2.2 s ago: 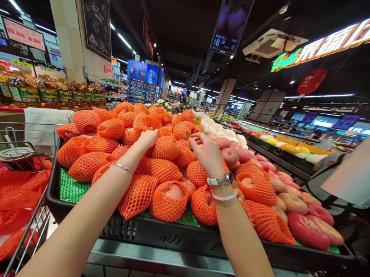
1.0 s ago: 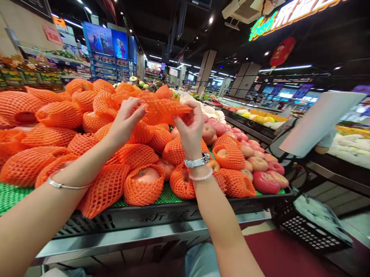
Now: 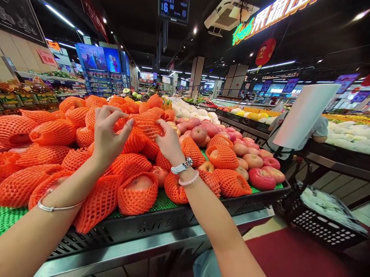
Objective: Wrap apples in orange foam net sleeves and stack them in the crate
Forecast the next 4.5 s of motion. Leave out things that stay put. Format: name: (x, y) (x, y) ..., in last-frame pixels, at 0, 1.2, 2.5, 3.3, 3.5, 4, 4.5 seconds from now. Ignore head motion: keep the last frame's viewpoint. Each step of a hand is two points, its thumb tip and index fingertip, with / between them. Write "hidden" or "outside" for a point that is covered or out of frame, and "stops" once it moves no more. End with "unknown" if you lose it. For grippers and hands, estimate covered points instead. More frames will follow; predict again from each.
orange foam net sleeve: (146, 125) (145, 127) (146, 132) (143, 132) (138, 130) (132, 127) (139, 124)
red apple: hidden (187, 128) (162, 124) (151, 131) (143, 130) (137, 127) (140, 125)
left hand: (132, 122)/(128, 126) (138, 138)/(136, 131) (139, 147)/(139, 145) (146, 147)/(144, 144) (143, 141)/(139, 141) (134, 140)/(130, 140) (143, 132)/(132, 128)
right hand: (148, 130)/(149, 126) (189, 134)/(190, 125) (166, 115)/(164, 117) (153, 122)/(149, 121) (151, 125)/(159, 121) (143, 129)/(152, 133) (158, 119)/(162, 128)

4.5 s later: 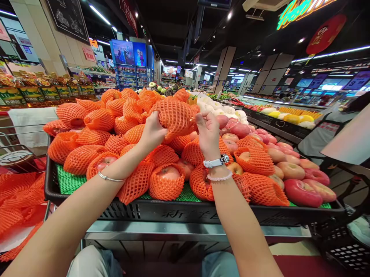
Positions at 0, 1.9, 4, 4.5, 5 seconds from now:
orange foam net sleeve: (175, 115) (182, 112) (173, 116) stops
orange foam net sleeve: hidden hidden (124, 110) (126, 115) (142, 100)
left hand: (176, 124)/(166, 119) (186, 123)/(177, 101) (116, 104)/(120, 108) (112, 99)/(112, 98) (123, 95)/(128, 100)
right hand: (197, 111)/(196, 121) (190, 115)/(185, 107) (165, 110)/(169, 102) unknown

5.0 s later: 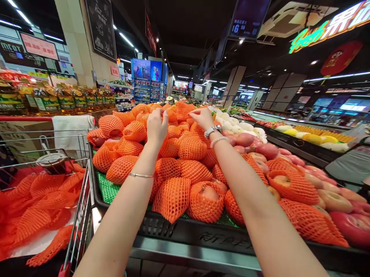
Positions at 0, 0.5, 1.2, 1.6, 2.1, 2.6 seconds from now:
orange foam net sleeve: (178, 115) (209, 125) (220, 132) (218, 143) (225, 157) (212, 159)
red apple: (220, 186) (220, 186) (220, 186) (220, 186) (220, 186) (217, 176)
left hand: (166, 111)/(167, 115) (203, 118)/(197, 119) (204, 127)/(204, 123) (225, 147)/(222, 145) (212, 168)/(210, 174) (217, 185)/(208, 176)
right hand: (190, 113)/(187, 115) (209, 146)/(199, 145) (228, 141)/(219, 132) (217, 149)/(212, 140) (242, 171)/(235, 179) (216, 192)/(209, 177)

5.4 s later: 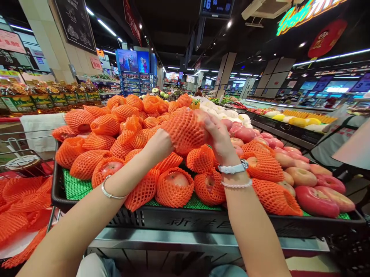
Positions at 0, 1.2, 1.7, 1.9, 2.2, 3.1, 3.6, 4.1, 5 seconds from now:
orange foam net sleeve: (183, 131) (176, 132) (182, 135) (181, 133) (178, 130) (165, 114) (171, 113) (172, 117) (177, 118)
red apple: (197, 126) (181, 132) (183, 135) (182, 134) (180, 130) (173, 112) (177, 114) (175, 118) (179, 120)
left hand: (181, 138)/(180, 140) (180, 142)/(181, 138) (179, 145)/(177, 147) unknown
right hand: (204, 117)/(196, 116) (184, 128)/(191, 133) (197, 121)/(199, 130) (197, 121)/(197, 125) (181, 133)/(190, 121) (177, 138)/(195, 109) (192, 126)/(206, 106) (191, 122)/(200, 107) (203, 126)/(210, 113)

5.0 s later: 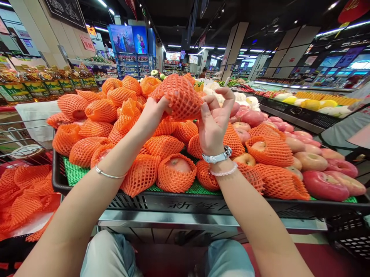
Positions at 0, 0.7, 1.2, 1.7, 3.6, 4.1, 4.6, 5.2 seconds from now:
orange foam net sleeve: (176, 97) (181, 98) (217, 92) (190, 102) (185, 109) (134, 79) (147, 103) (143, 105)
red apple: (178, 99) (184, 99) (216, 95) (192, 102) (185, 109) (134, 79) (147, 103) (143, 105)
orange foam net sleeve: (128, 112) (128, 112) (128, 112) (128, 112) (128, 112) (128, 112) (128, 112) (123, 83)
left hand: (175, 87)/(178, 99) (196, 117)/(182, 107) (200, 125)/(195, 124) (179, 92)/(186, 93) (196, 110)/(190, 98) (152, 98)/(132, 65) (158, 110)/(140, 91) (120, 79)/(119, 82)
right hand: (207, 105)/(215, 90) (212, 100)/(202, 85) (228, 86)/(217, 87) (188, 113)/(194, 91) (205, 102)/(193, 89) (200, 102)/(199, 91) (184, 110)/(182, 108) (185, 112)/(182, 110)

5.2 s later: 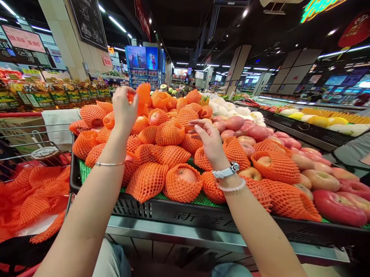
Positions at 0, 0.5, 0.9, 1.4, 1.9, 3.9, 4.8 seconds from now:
orange foam net sleeve: (142, 99) (193, 111) (193, 119) (198, 120) (195, 117) (183, 118) (183, 121)
left hand: (139, 95)/(138, 98) (180, 115)/(180, 115) (184, 110)/(176, 118) (177, 124)/(189, 121) (188, 126)/(187, 104) (188, 128)/(194, 111) (188, 134)/(185, 119)
right hand: (195, 125)/(191, 123) (203, 120)/(207, 110) (195, 128)/(208, 115) (200, 126)/(207, 114) (212, 120)/(210, 113) unknown

